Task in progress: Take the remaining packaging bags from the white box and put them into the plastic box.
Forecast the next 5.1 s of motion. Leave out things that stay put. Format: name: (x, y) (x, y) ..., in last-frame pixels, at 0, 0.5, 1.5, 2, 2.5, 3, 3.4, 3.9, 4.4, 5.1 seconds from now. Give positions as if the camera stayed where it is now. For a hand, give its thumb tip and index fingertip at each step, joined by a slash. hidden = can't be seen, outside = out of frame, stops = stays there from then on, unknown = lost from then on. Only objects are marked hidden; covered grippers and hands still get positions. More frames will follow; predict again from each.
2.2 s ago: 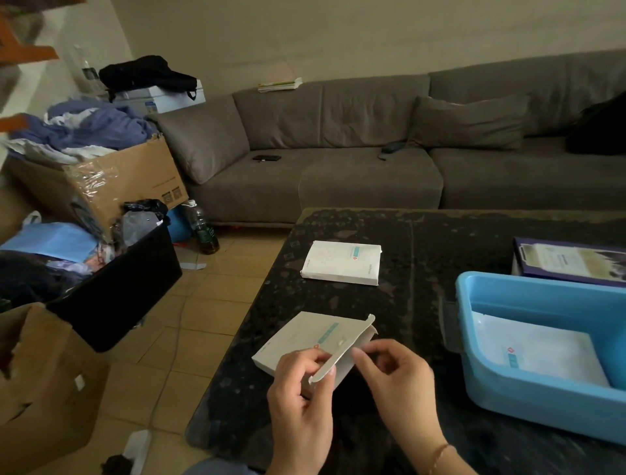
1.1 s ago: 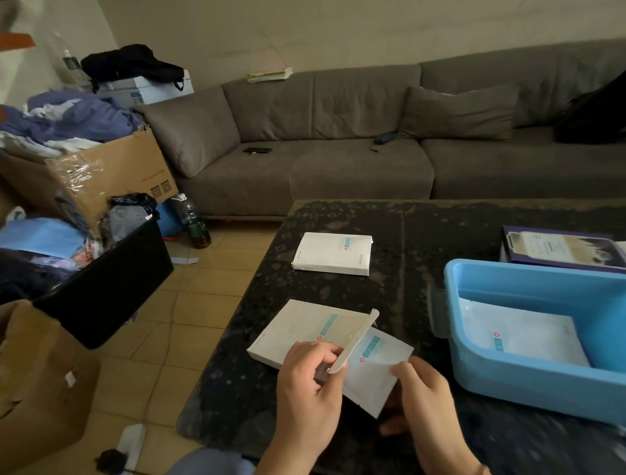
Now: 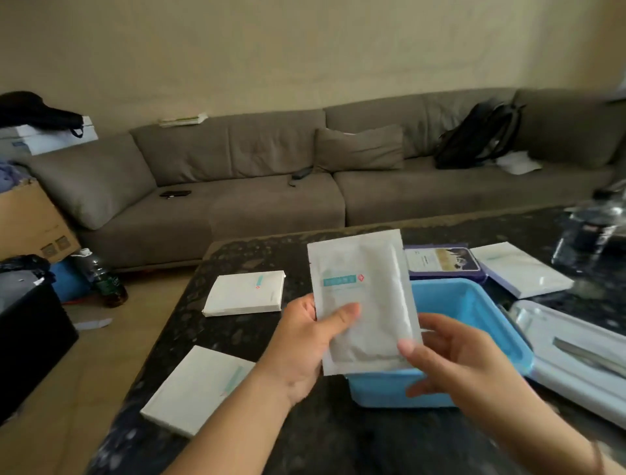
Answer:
white cardboard box with teal label: (198, 389) (198, 389) (198, 389) (210, 387) (195, 380) (187, 377) (185, 375) (195, 382) (195, 385) (191, 377)
white sachet with teal label: (363, 302) (405, 292) (398, 344) (392, 344) stops
white sachet with teal label: hidden hidden hidden hidden hidden hidden hidden (230, 410) (250, 420) (313, 461)
left hand: (361, 306)/(363, 287) (363, 273)/(353, 240) (361, 307)/(367, 308) (289, 432)/(261, 406) (217, 413)/(207, 426) (191, 397)/(191, 405) (179, 389)/(185, 396) (203, 407)/(201, 410) (215, 420)/(211, 419) (313, 390)/(318, 359)
right hand: (396, 342)/(390, 322) (438, 285)/(438, 273) (413, 334)/(419, 310) (309, 400)/(311, 390) (227, 422)/(213, 406) (222, 417)/(214, 405) (215, 429)/(212, 400) (243, 419)/(237, 414) (256, 410)/(259, 415) (343, 457)/(339, 431)

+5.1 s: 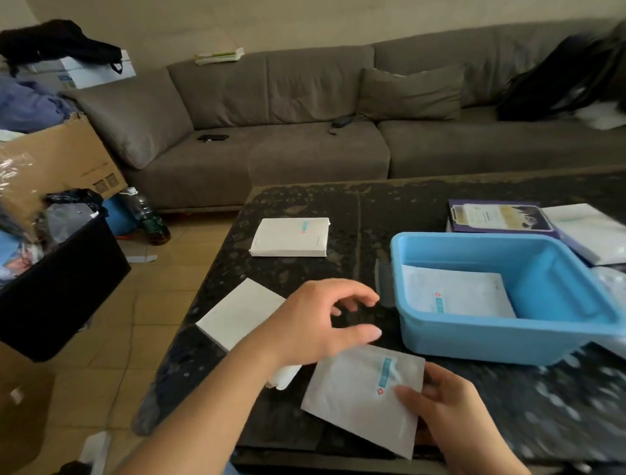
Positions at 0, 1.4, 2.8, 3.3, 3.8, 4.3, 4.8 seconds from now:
white cardboard box with teal label: (246, 318) (246, 318) (259, 316) (250, 311) stops
white sachet with teal label: (366, 394) (496, 247) (456, 294) stops
white sachet with teal label: hidden hidden hidden hidden hidden (302, 347) (316, 366)
left hand: (379, 329)/(381, 301) (441, 221)/(440, 181) (325, 382)/(302, 329) (272, 334)/(263, 344) (262, 332)/(256, 334) (276, 332)/(268, 337) (286, 346)/(278, 350)
right hand: (396, 394)/(393, 371) (527, 244)/(527, 216) (351, 353)/(351, 346) (291, 372)/(279, 346) (276, 370)/(267, 344) (304, 347)/(314, 357) (326, 360)/(333, 351)

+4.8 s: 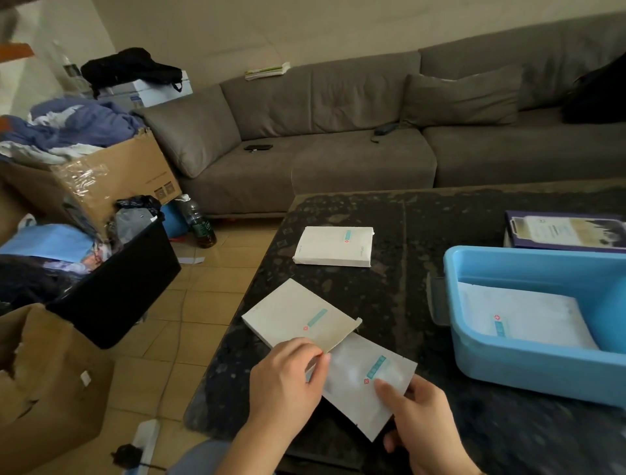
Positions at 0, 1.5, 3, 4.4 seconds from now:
white cardboard box with teal label: (297, 317) (325, 303) (306, 304) (293, 315)
white sachet with teal label: (364, 382) (595, 298) (528, 310) (528, 310)
left hand: (332, 357)/(322, 360) (498, 228)/(487, 213) (389, 348)/(363, 323) (302, 346)/(296, 349)
right hand: (373, 376)/(380, 367) (610, 302)/(593, 285) (487, 295)/(488, 291) (334, 383)/(327, 365)

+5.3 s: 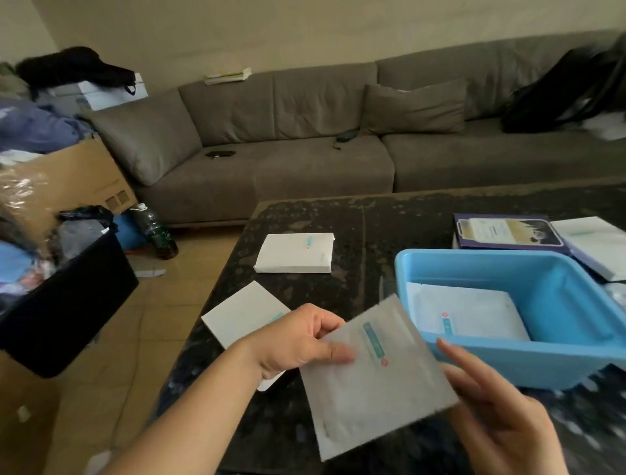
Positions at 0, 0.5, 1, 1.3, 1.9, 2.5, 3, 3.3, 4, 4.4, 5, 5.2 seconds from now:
white cardboard box with teal label: (247, 316) (247, 316) (247, 316) (247, 316) (247, 316) (247, 316) (252, 321) (250, 325) (258, 327) (256, 324) (255, 317) (255, 317)
white sachet with teal label: (374, 377) (392, 339) (431, 318) (468, 285) (461, 316) (477, 310) stops
white sachet with teal label: hidden hidden hidden hidden hidden hidden hidden hidden (285, 364) (315, 385) (437, 346) (446, 264)
left hand: (359, 353)/(367, 345) (389, 307)/(390, 293) (386, 280)/(386, 275) (417, 249)/(410, 226) (419, 273)/(424, 271) (390, 261)/(385, 260) (281, 374)/(276, 361) (259, 345)/(244, 310) (258, 342)/(247, 305) (282, 366)/(276, 345) (423, 310)/(437, 310) (431, 250)/(427, 242)
right hand: (430, 386)/(428, 345) (414, 362)/(411, 378) (458, 334)/(452, 321) (505, 275)/(513, 239) (495, 321)/(504, 268) (487, 271)/(492, 233) (327, 378)/(328, 359) (272, 377)/(265, 336) (282, 384)/(278, 371) (333, 410)/(329, 389) (537, 337)/(503, 281) (525, 311)/(465, 299)

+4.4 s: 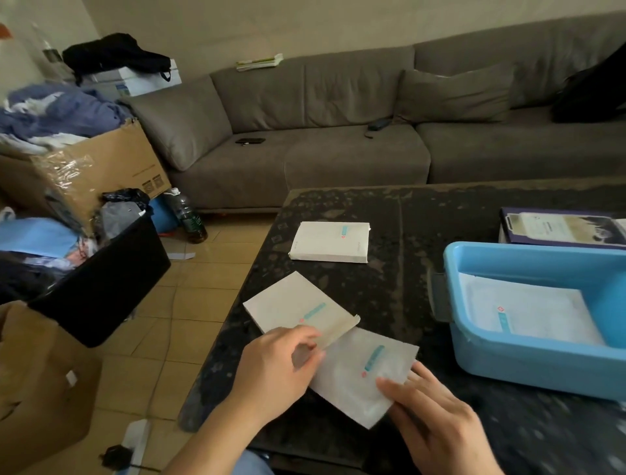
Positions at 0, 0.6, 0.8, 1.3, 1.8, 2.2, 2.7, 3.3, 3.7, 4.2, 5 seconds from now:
white sachet with teal label: (362, 375) (514, 345) (520, 258) (563, 257) (543, 310) (537, 315) (527, 317) (518, 322) (526, 323) (527, 324) (533, 329)
left hand: (324, 353)/(318, 332) (492, 305)/(506, 307) (501, 242)/(492, 233) (521, 237)/(498, 216) (528, 306)/(523, 274) (519, 332)/(514, 281) (542, 315)/(508, 283) (517, 271)/(483, 290) (533, 286)/(497, 282) (493, 276)/(495, 277) (536, 302)/(488, 298)
right hand: (382, 402)/(376, 380) outside/(601, 278) outside/(538, 297) outside/(614, 250) (569, 301)/(563, 298) (582, 307)/(614, 329) (607, 310)/(600, 319) (548, 278)/(549, 296) (538, 287)/(536, 293) (478, 294)/(464, 288) (531, 291)/(531, 308)

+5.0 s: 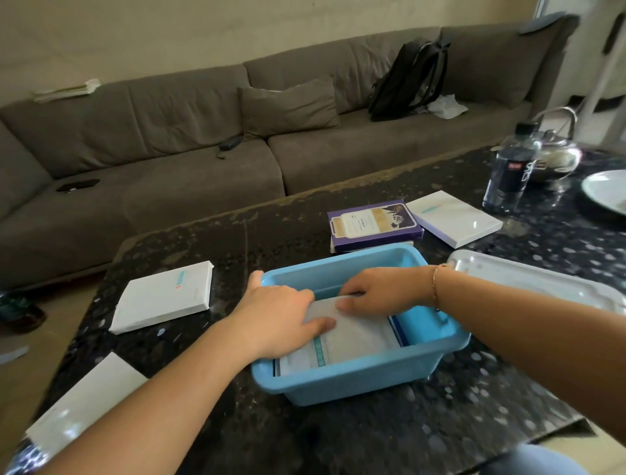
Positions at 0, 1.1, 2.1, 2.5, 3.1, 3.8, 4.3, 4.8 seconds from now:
white sachet with teal label: (342, 338) (337, 336) (333, 331) stops
left hand: (336, 313)/(304, 319) (302, 287)/(310, 309) (289, 366)/(298, 317) (290, 363)/(292, 330) (285, 371)/(292, 333) (288, 354)/(298, 323) (288, 355)/(303, 313) (287, 363)/(307, 328)
right hand: (332, 303)/(342, 315) (357, 308)/(354, 315) (377, 315)/(354, 270) (369, 345)/(332, 305) (369, 346)/(334, 311) (356, 346)/(324, 297) (333, 327)/(326, 279) (357, 307)/(357, 319)

